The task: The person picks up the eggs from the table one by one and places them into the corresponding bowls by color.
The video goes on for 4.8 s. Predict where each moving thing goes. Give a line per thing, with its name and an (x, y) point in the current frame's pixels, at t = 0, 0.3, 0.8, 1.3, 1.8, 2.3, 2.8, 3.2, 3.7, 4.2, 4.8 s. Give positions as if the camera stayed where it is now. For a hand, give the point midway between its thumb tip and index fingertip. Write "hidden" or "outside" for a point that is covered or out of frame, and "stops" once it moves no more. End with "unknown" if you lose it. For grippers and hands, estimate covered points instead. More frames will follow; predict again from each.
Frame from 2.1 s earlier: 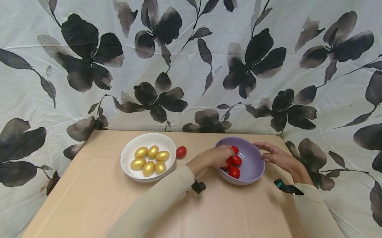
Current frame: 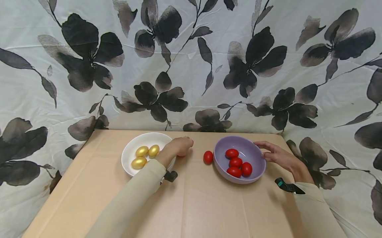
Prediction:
red egg: hidden hidden (191, 149) (195, 147) (199, 147) (202, 147) (208, 149) (213, 149) (219, 150) (224, 153) (229, 158)
left hand: (186, 150) (183, 153) (191, 152) (196, 149) (201, 148) (204, 150) (211, 150) (216, 151) (222, 151) (227, 155) (231, 162)

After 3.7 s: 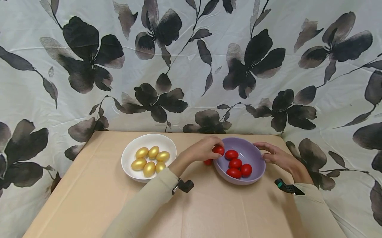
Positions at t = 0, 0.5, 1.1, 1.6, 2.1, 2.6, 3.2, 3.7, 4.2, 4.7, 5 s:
red egg: (218, 151) (223, 153) (228, 159) (231, 162) (226, 165) stops
red egg: (208, 161) (208, 161) (208, 161) (208, 161) (208, 161) (208, 161) (208, 161) (209, 157) (209, 157) (206, 153) (206, 151)
left hand: (222, 152) (227, 156) (231, 163) (233, 165) (226, 152) (211, 147) (208, 155) (209, 158) (209, 158) (207, 154) (207, 152)

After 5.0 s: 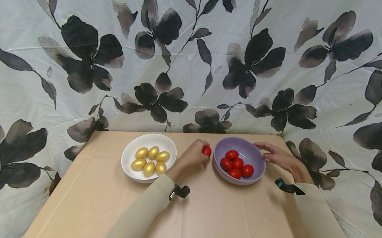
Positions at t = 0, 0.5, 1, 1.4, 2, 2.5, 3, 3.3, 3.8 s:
red egg: (207, 151) (208, 147) (212, 145) (217, 143) (223, 145) (226, 148) (229, 155) (231, 158) hidden
left hand: (207, 152) (209, 147) (214, 145) (219, 144) (225, 146) (228, 150) (231, 156) (232, 160) unknown

